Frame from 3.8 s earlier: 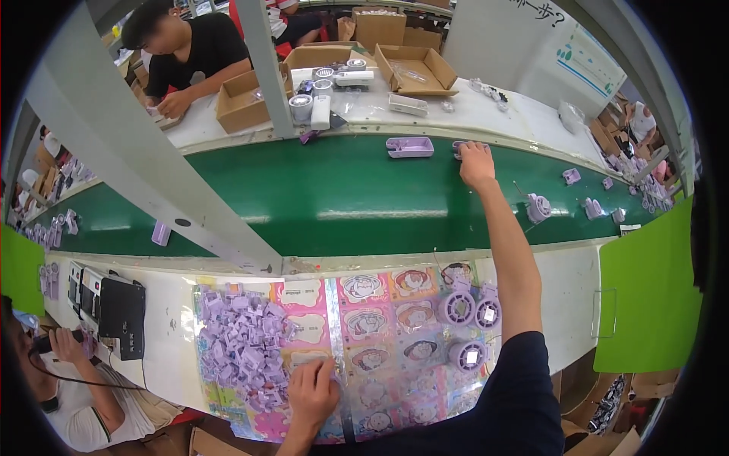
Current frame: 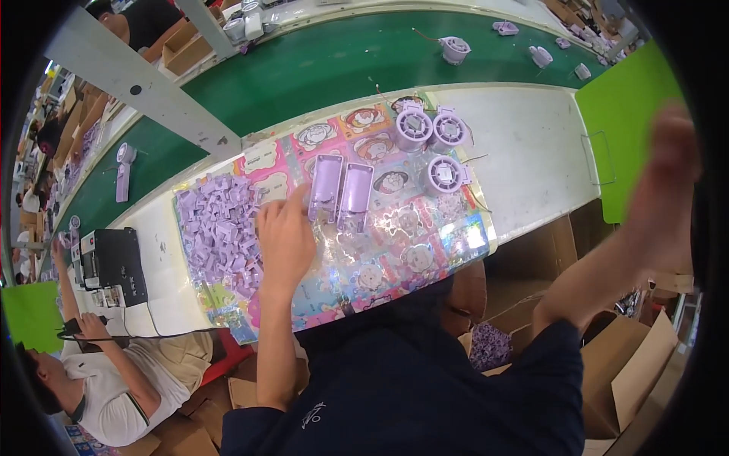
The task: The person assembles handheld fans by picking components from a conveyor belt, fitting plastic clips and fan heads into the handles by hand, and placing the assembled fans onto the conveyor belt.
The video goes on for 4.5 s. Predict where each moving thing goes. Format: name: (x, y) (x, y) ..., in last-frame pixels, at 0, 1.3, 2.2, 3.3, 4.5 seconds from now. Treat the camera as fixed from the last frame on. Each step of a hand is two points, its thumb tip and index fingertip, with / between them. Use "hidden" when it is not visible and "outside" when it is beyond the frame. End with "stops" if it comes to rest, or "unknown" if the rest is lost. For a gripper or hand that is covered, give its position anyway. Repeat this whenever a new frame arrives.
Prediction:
purple fan handle shell: (326, 188) (352, 258) (342, 246) (274, 98) (223, 105)
purple fan handle shell: (357, 196) (357, 196) (357, 196) (357, 196) (346, 223)
round purple fan head: (445, 176) (418, 251) (385, 235) (265, 63) (225, 68)
round purple fan head: (412, 128) (412, 128) (412, 128) (412, 128) (427, 214)
left hand: (298, 218)/(303, 185) (345, 274)/(347, 233) (368, 252)/(364, 233) (272, 84)/(253, 85) (353, 242)/(344, 203)

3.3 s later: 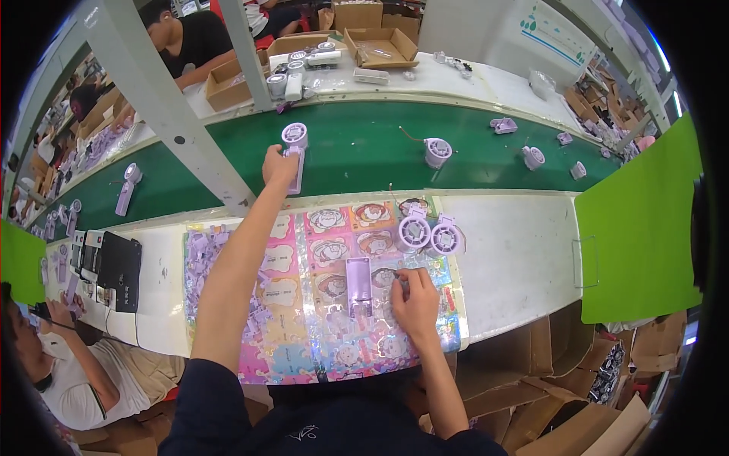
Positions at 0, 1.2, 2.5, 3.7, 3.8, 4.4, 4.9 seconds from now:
purple fan handle shell: (295, 170) (202, 204) stops
purple fan handle shell: (359, 286) (336, 305) (341, 250) (307, 169) stops
round purple fan head: (295, 136) (263, 150) stops
round purple fan head: (413, 233) (406, 310) (377, 235) (321, 135) stops
round purple fan head: (437, 152) (437, 152) (437, 152) (397, 155) (397, 157) hidden hidden
left hand: (296, 153)/(279, 148) (338, 320)/(337, 285) (353, 257)/(350, 235) (402, 169)/(404, 147) (399, 173)/(402, 153) (344, 328)/(346, 319) (312, 323)/(310, 307)
right hand: (396, 283)/(400, 274) (400, 321)/(401, 292) (394, 281)/(406, 268) (387, 278)/(395, 276) (387, 278)/(394, 275) (387, 267)/(392, 265) (293, 262)/(291, 252)

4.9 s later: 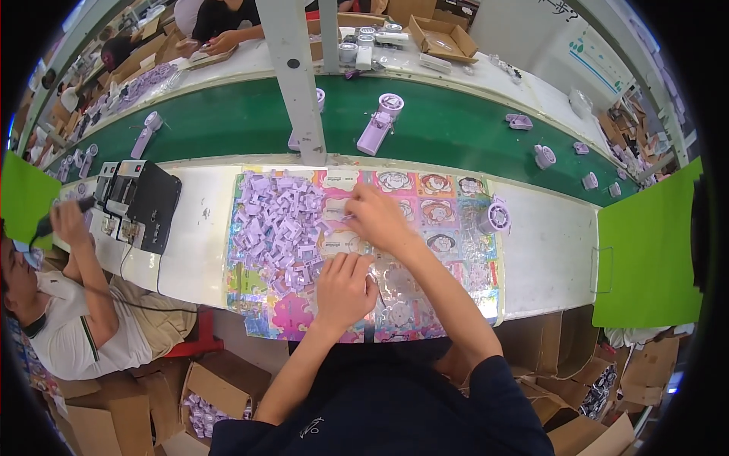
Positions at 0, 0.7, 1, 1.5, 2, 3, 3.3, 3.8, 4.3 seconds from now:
round purple fan head: hidden (364, 276) (362, 280) (417, 260) (431, 252) stops
small purple plastic clip: hidden (366, 260) (367, 260) (435, 241) (445, 238) stops
purple fan handle shell: hidden (201, 213) (201, 213) (201, 213) (203, 203) (377, 279) (386, 290) (391, 282) (380, 277)
round purple fan head with red dot: hidden (206, 249) (206, 249) (206, 249) (197, 249) (421, 311) (435, 308) (451, 329) (477, 301)
left hand: (367, 279)/(369, 262) (367, 282)/(365, 243) (370, 286)/(377, 266) (244, 242)/(223, 231) (194, 232)/(191, 222) (341, 287)/(364, 254) (363, 302)/(394, 274) (366, 305)/(396, 268) (367, 290)/(375, 261)
right hand: (351, 217)/(351, 207) (363, 268)/(363, 256) (368, 267)/(366, 258) (438, 240)/(435, 235) (460, 254)/(462, 248) (395, 328)/(398, 289) (404, 330)/(413, 291) (428, 348)/(442, 320) (439, 322)/(476, 292)

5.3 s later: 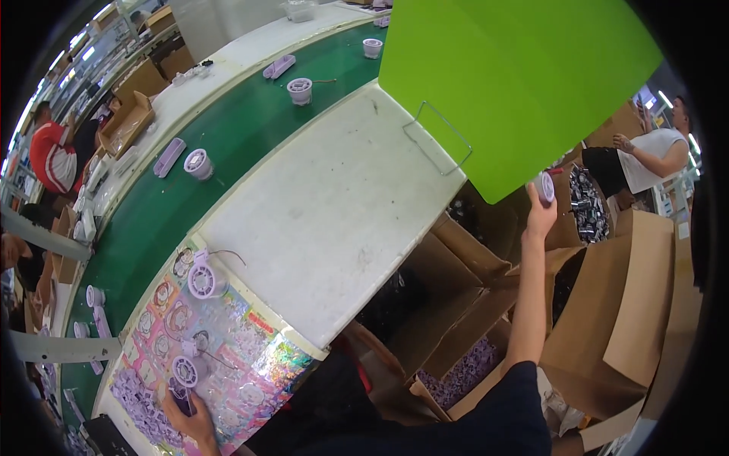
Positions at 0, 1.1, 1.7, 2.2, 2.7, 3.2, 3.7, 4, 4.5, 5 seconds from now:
round purple fan head: (188, 370) (188, 370) (188, 370) (188, 370) (205, 360) (198, 364) (190, 368) stops
purple fan handle shell: (181, 399) (186, 401) (191, 390) (194, 385) (183, 398) stops
purple fan handle shell: hidden hidden hidden outside (133, 450) (151, 445) (229, 423) (255, 407) (235, 388) (237, 383)
round purple fan head: hidden hidden hidden (118, 439) (121, 436) (145, 423) (222, 422) (250, 402) (542, 265) hidden
left hand: (189, 396)/(166, 385) (194, 401)/(169, 391) (203, 395)/(175, 385) (207, 390)/(179, 380) (140, 441)/(131, 443) (171, 440)/(158, 431) (265, 421)/(244, 393) (293, 418)/(269, 375) (252, 383)/(237, 357) (253, 380)/(240, 357)
right hand: (534, 185)/(542, 184) (552, 229)/(552, 225) (531, 186)/(531, 186) (260, 349)/(249, 333) (215, 362)/(194, 342) (180, 418)/(157, 390) (233, 412)/(222, 397) (258, 389)/(254, 373) (562, 257)/(548, 242) (509, 158)/(499, 156)

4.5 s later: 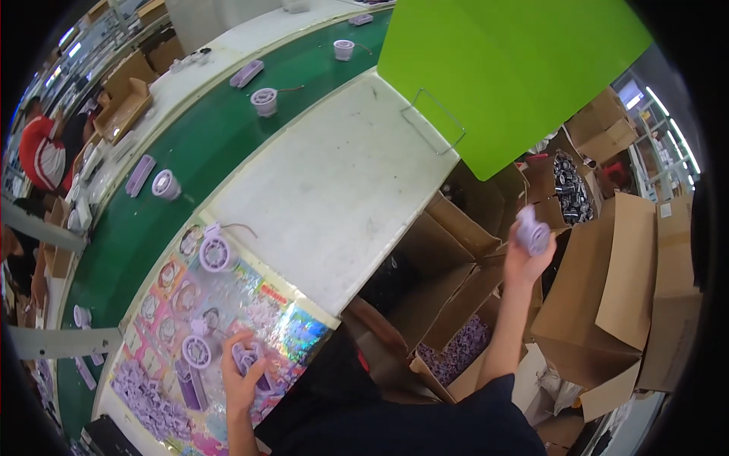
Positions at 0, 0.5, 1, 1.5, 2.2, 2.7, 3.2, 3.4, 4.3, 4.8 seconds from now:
round purple fan head: (199, 350) (199, 350) (199, 350) (199, 350) (210, 348) (226, 353) (189, 386) (189, 393) (182, 394) (192, 383)
small purple plastic clip: (199, 327) (199, 327) (199, 327) (199, 327) (198, 327) (222, 367) (188, 402) (191, 411) (181, 415) (189, 406)
purple fan handle shell: (249, 364) (250, 360) (255, 354) (250, 367) (180, 405) (184, 401) (198, 401) stops
left hand: (264, 360)/(246, 334) (264, 357)/(249, 335) (280, 352)/(262, 331) (275, 367)/(256, 330) (205, 407)/(166, 369) (196, 403)/(167, 358) (214, 405)/(200, 371) (216, 408)/(203, 374) (212, 408)/(199, 377) (204, 404)/(196, 379)
right hand: (550, 230)/(536, 217) (497, 143)/(487, 141) (473, 129)/(465, 128) (505, 191)/(502, 191) (231, 354)/(205, 331) (248, 358)/(215, 335) (221, 377)/(173, 376) (223, 384)/(174, 388) (207, 385)/(166, 395) (204, 386)/(162, 393)

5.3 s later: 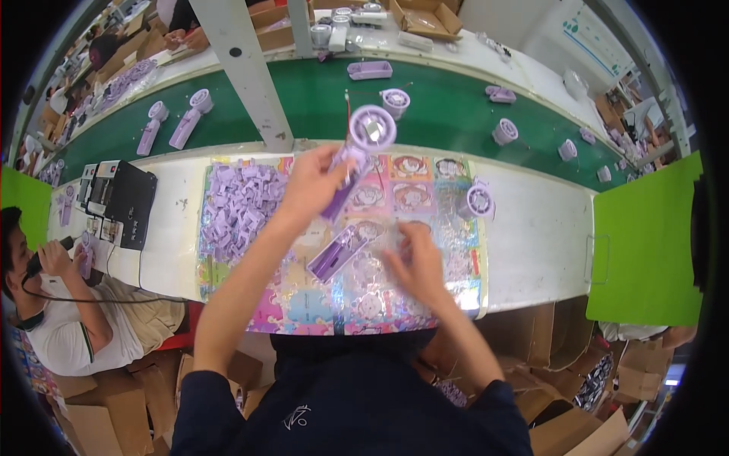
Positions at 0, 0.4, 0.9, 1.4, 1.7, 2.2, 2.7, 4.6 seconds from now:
round purple fan head: (477, 202) (477, 202) (477, 202) (477, 202) (477, 202) (477, 202) (469, 199) (442, 273)
round purple fan head: (371, 128) (307, 77) (291, 72) stops
small purple plastic clip: (357, 155) (304, 95) (287, 95) (287, 95) (287, 95) (287, 95) (287, 95) hidden
purple fan handle shell: (343, 185) (308, 111) (287, 100) stops
purple fan handle shell: (370, 71) (370, 71) (356, 63) (380, 85) (401, 104) (403, 162) (399, 163) (398, 251)
round purple fan head: (395, 103) (395, 103) (395, 103) (374, 104) (380, 122) (363, 158) (342, 202) (341, 201)
left hand: (350, 163)/(350, 153) (308, 97)/(300, 100) (346, 76)/(343, 67) (391, 111)/(369, 99) (398, 130)/(387, 119) (369, 208)/(393, 165) (341, 224)/(365, 177) (397, 269)/(416, 238)
right hand: (386, 252)/(400, 223) (384, 254)/(388, 239) (386, 253)/(389, 243) (389, 251)/(391, 243) (389, 247)/(391, 241) (403, 243)/(406, 232) (453, 209)/(475, 185) (431, 283)/(447, 250)

